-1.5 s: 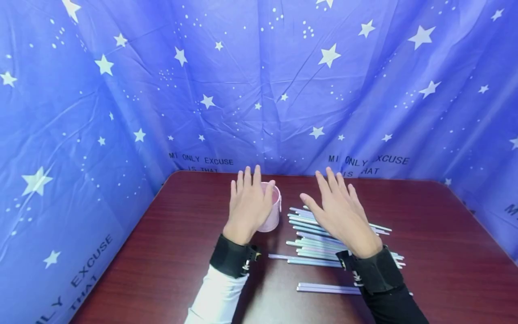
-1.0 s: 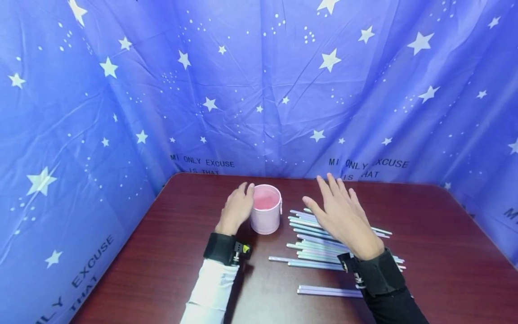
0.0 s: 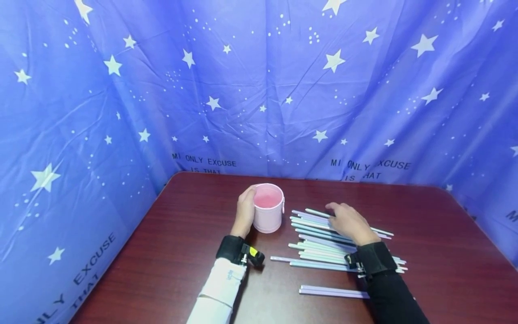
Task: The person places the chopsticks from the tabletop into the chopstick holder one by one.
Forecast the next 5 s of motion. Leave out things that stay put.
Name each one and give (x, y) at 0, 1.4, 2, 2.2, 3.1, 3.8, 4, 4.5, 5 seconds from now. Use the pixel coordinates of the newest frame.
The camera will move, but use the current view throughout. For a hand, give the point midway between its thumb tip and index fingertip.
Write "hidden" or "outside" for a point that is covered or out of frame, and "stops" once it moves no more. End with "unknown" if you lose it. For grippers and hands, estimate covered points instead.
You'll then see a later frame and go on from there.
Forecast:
pale green chopstick: (350, 221) (343, 203) (326, 175) (318, 183) (282, 203) stops
lavender chopstick: hidden hidden hidden hidden hidden hidden hidden (335, 225) (330, 204)
right hand: (332, 214) (335, 195) (336, 173) (327, 178) (319, 210) (326, 244) (327, 241) (324, 224) (333, 189)

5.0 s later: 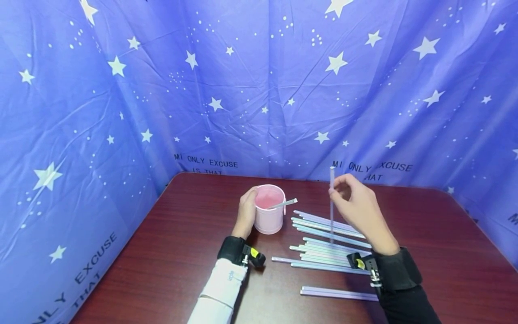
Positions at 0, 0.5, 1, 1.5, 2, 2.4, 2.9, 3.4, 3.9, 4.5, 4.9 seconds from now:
lavender chopstick: (332, 205) (323, 184) (289, 198) (289, 198) (289, 198) (289, 198) (289, 198) (289, 198) (289, 198) (289, 198) hidden
lavender chopstick: (319, 262) (319, 262) (319, 262) (319, 262) (319, 262) (315, 254) (316, 246) (315, 246) (316, 246) (313, 240) (310, 226)
lavender chopstick: (356, 293) (356, 293) (356, 293) (356, 293) (356, 289) (346, 262) (345, 252) stops
lavender chopstick: (356, 297) (356, 297) (356, 297) (356, 297) (356, 294) (346, 265) (345, 254) stops
bunch of pastel chopsticks: (341, 244) (341, 244) (341, 244) (341, 244) (341, 244) (342, 237) (342, 232) stops
right hand: (335, 190) (338, 180) (329, 185) (309, 246) (323, 280) (321, 262) (322, 252) (298, 247) (298, 248) (294, 235) (304, 217)

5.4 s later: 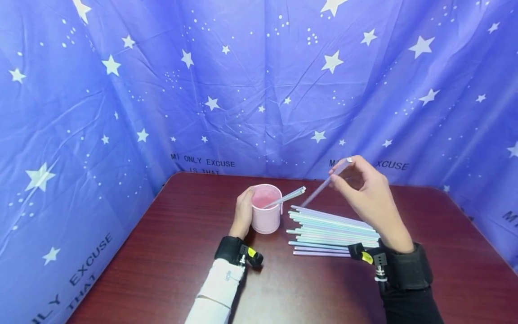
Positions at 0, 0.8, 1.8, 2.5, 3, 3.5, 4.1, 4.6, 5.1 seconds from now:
lavender chopstick: (325, 184) (289, 195) (289, 195) (289, 195) (289, 195) (289, 195) hidden hidden hidden
pale green chopstick: (330, 235) (330, 235) (330, 235) (325, 231) (333, 208) (317, 171) (292, 192) stops
right hand: (335, 175) (326, 178) (297, 234) (296, 224) (318, 189) (351, 161) (338, 165) (320, 188) (305, 227)

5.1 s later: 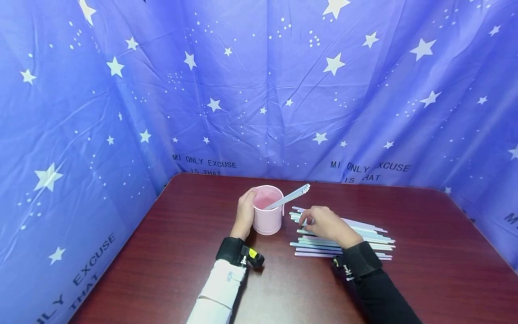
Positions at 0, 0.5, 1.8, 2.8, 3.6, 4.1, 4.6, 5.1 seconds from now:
pale green chopstick: hidden (339, 235) (338, 206) (314, 185) (286, 191) (286, 191) hidden hidden
right hand: (307, 228) (303, 231) (337, 174) (357, 166) (332, 175) (318, 199) (318, 235) (320, 238)

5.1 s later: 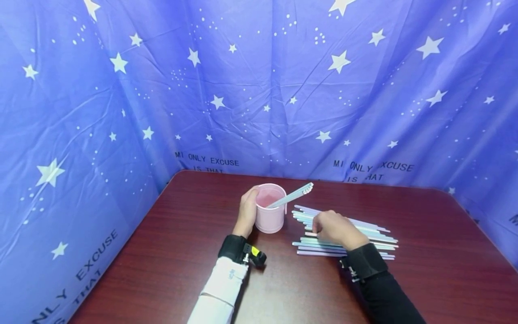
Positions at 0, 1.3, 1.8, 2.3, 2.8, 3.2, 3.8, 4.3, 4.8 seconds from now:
pale pink chopstick: (350, 239) (336, 195) (316, 183) (289, 193) (289, 193) hidden hidden hidden hidden
lavender chopstick: (346, 251) (346, 251) (346, 251) (346, 251) (346, 251) (346, 251) (340, 239) stops
lavender chopstick: (346, 256) (346, 256) (346, 256) (346, 256) (346, 256) (346, 256) (340, 242) stops
right hand: (323, 237) (347, 180) (349, 173) (336, 175) (324, 194) (317, 237) (321, 244) stops

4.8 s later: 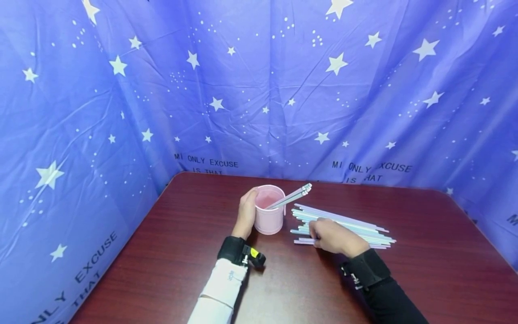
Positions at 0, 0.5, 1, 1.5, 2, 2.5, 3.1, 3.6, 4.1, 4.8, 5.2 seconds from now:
lavender chopstick: (342, 243) (336, 231) (332, 206) (322, 179) (291, 189) stops
lavender chopstick: (341, 246) (341, 246) (341, 246) (341, 246) (341, 246) (341, 246) (340, 244) (340, 247) (325, 223) (334, 176) (323, 178)
right hand: (318, 243) (319, 227) (337, 190) (347, 175) (333, 180) (313, 218) (314, 244) (316, 248) (310, 208) (356, 173) (344, 175)

